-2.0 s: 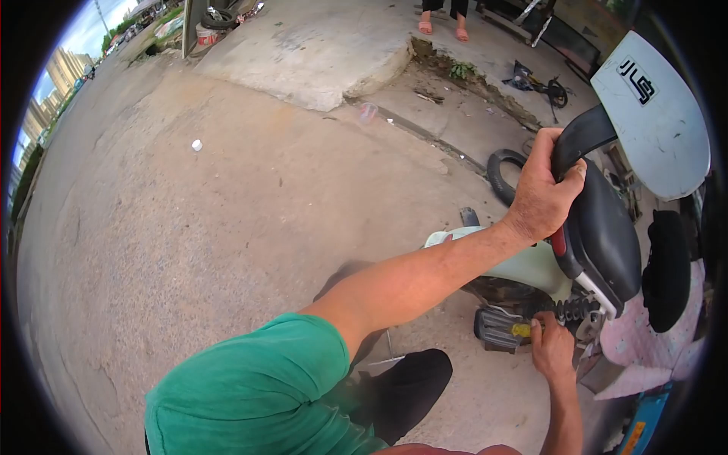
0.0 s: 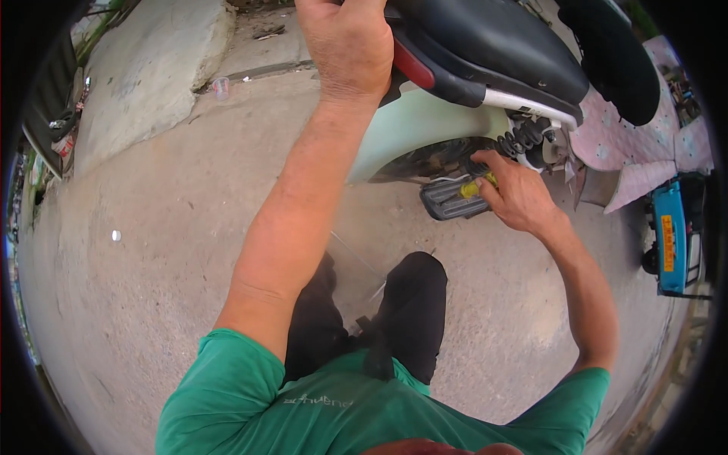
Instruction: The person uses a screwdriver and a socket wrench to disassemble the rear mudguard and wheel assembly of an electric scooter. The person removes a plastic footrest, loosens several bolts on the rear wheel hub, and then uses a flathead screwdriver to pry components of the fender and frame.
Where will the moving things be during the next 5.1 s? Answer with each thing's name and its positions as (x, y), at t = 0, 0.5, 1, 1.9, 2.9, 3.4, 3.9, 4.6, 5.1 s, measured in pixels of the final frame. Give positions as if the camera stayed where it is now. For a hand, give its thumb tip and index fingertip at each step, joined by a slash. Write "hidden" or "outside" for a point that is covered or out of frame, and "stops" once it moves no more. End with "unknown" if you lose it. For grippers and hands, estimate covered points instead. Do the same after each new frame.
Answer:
yellow-handled screwdriver: (466, 191) (469, 193) (467, 192) (469, 193) (474, 193) (481, 194) (472, 195) stops

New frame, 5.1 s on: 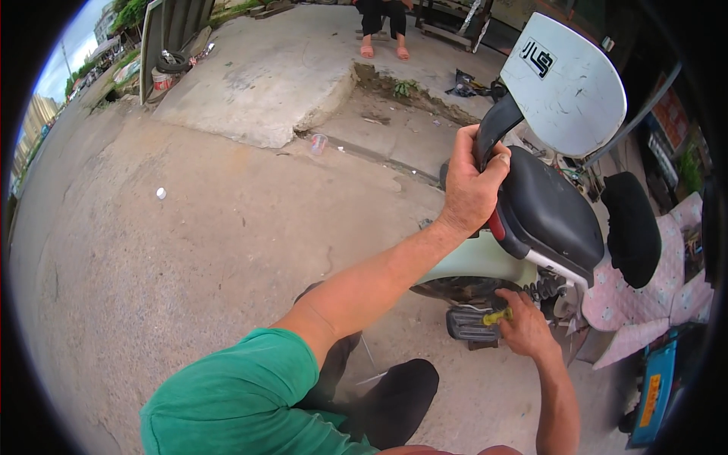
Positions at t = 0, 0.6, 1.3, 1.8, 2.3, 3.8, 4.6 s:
yellow-handled screwdriver: (488, 320) (490, 319) (488, 320) (486, 317) (487, 318) (490, 320) (445, 365)
right hand: (502, 316)/(506, 293) (502, 313)/(509, 291) (503, 317)/(506, 290) (502, 311)/(505, 289) (496, 313)/(504, 290) (506, 321)/(510, 297) (456, 357)/(473, 355)

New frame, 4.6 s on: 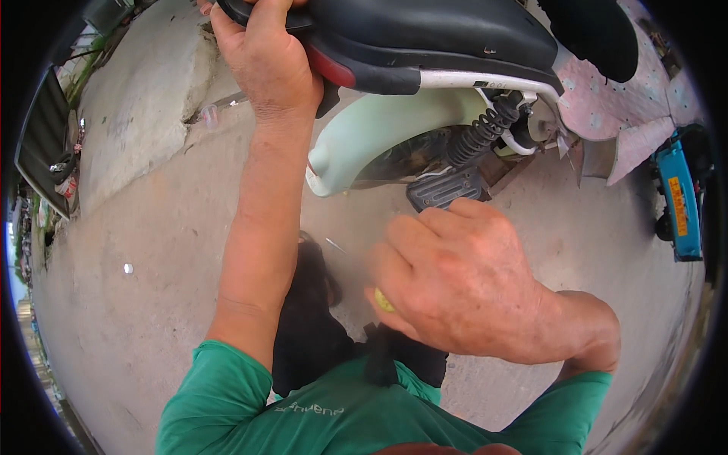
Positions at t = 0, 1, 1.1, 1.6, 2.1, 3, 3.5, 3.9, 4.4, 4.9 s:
yellow-handled screwdriver: (383, 300) (352, 314) (349, 315) (432, 247) (448, 188) (445, 195) (458, 194) (484, 258) (463, 247) (469, 245)
right hand: (397, 277)/(416, 269) (285, 376)/(289, 373) (281, 372)/(286, 367) (437, 246)/(463, 233) (462, 175)/(479, 175) (461, 194)/(467, 173) (485, 198)/(488, 180) (489, 202)/(481, 208) (456, 192)/(454, 205) (472, 193)/(473, 204)

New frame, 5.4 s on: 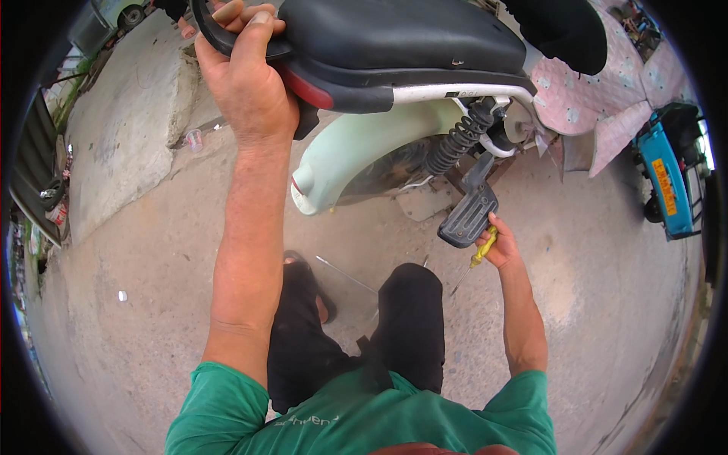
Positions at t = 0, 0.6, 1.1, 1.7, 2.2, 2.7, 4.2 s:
yellow-handled screwdriver: (479, 257) (473, 296) (466, 299) (469, 302) (474, 293) stops
black ribbed plastic footrest: (469, 214) (469, 259) (466, 266) (467, 273) stops
left hand: (257, 20)/(239, 7) (247, 18)/(236, 6) (231, 15)/(247, 0) (227, 15)/outside (229, 15)/(241, 3) (242, 15)/(241, 3) (265, 18)/(240, 7)
right hand: (491, 215)/(491, 219) (479, 266)/(481, 272) (471, 274)/(473, 279) (475, 283)/(480, 283) (410, 294)/(419, 295) (409, 291)/(419, 294) (401, 302)/(399, 290)

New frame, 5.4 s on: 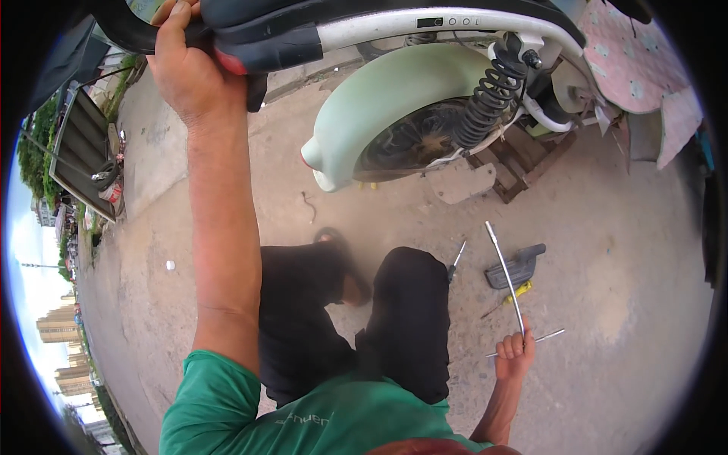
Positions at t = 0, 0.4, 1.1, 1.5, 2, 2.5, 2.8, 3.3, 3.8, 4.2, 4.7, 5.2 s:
T-handle socket wrench: (508, 281) (485, 234) (483, 226) (478, 224) (476, 228) (476, 226) (485, 228) (487, 226) (487, 228) (486, 229) (486, 232) (480, 227)
left hand: (169, 19)/(172, 4) (173, 14)/(174, 2) (176, 15)/(174, 3) (177, 15)/(174, 4) (176, 15)/(175, 3) (181, 12)/(178, 1) (178, 14)/(174, 2) (186, 6)/outside (190, 9)/outside (184, 21)/outside (157, 63)/outside (158, 155)/(149, 115)
right hand: (528, 326)/(517, 313) (514, 294)/(504, 276) (517, 280)/(506, 265) (509, 281)/(499, 264) (489, 290)/(495, 267) (478, 305)/(495, 266) (504, 293)/(540, 262) (518, 297)/(526, 276) (509, 294)/(515, 283) (508, 301)/(512, 292) (504, 307)/(504, 298) (501, 310)/(499, 299)

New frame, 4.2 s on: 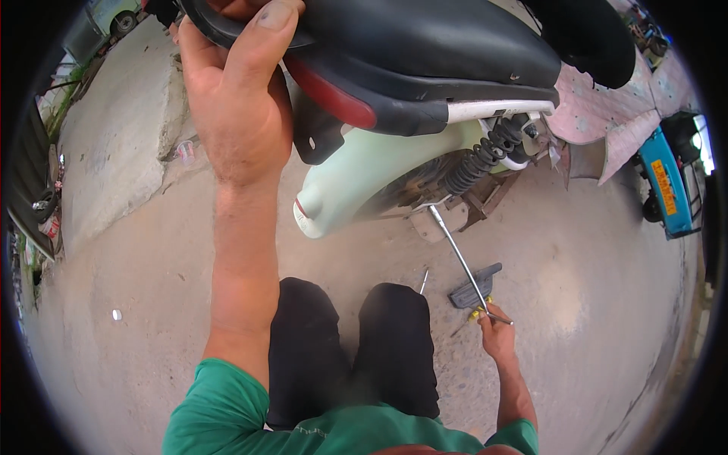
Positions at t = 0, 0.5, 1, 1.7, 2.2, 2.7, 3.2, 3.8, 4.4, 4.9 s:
left hand: (251, 20)/outside (192, 67)/outside (178, 209)/(163, 146) (473, 249)/(471, 264) (467, 233)/(472, 261) stops
right hand: (484, 316)/(485, 308) (482, 322)/(479, 314) (480, 324)/(476, 316) (477, 320)/(487, 303) (486, 317)/(490, 298) (500, 322)/(500, 317) (490, 318)/(494, 306) (483, 314)/(480, 305) (496, 314)/(476, 320) (489, 319)/(493, 308)

